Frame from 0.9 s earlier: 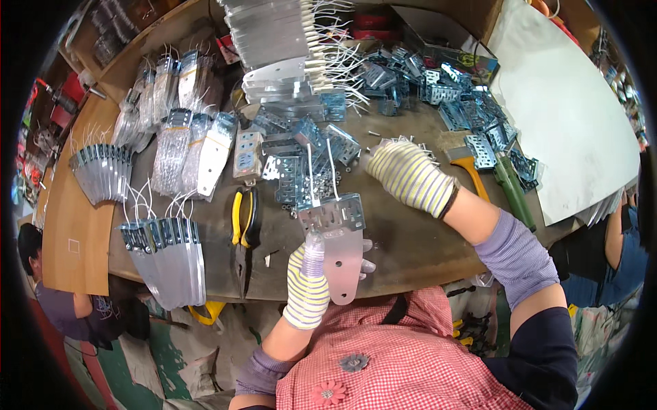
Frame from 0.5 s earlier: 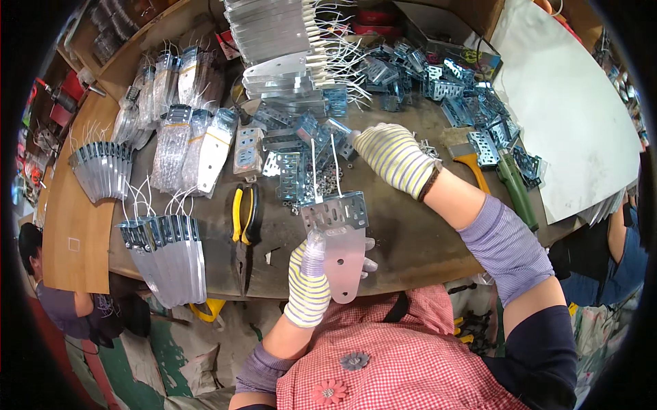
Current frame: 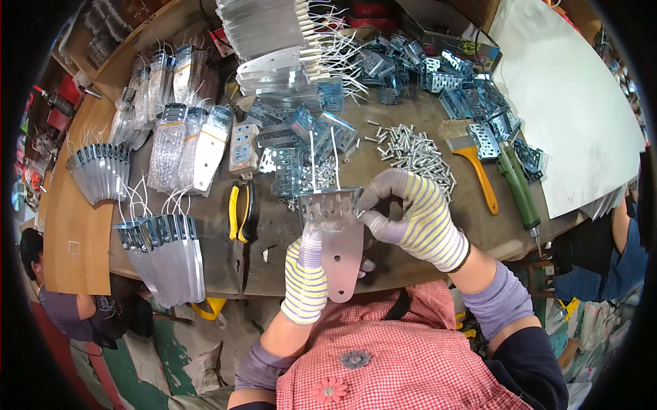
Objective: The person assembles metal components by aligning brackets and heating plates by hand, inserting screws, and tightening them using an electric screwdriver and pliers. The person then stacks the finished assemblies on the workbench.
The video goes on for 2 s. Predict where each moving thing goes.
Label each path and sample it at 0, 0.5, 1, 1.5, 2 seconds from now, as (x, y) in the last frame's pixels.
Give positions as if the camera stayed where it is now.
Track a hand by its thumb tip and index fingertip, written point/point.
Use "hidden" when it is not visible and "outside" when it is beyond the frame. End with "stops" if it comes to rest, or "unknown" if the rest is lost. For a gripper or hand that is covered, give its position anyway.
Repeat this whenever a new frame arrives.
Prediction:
metal heating plate with blue bracket and white wires: (337, 239) (342, 238) (344, 242) (345, 242) (353, 246)
left hand: (309, 223)/(346, 225) (313, 219)/(352, 228) (323, 223)/(354, 233) (322, 224)/(357, 231) (340, 236)/(357, 237)
right hand: (369, 216)/(367, 204) (375, 218)/(373, 207) (371, 229)/(373, 216) (383, 220)/(380, 201) (339, 254)/(319, 223)

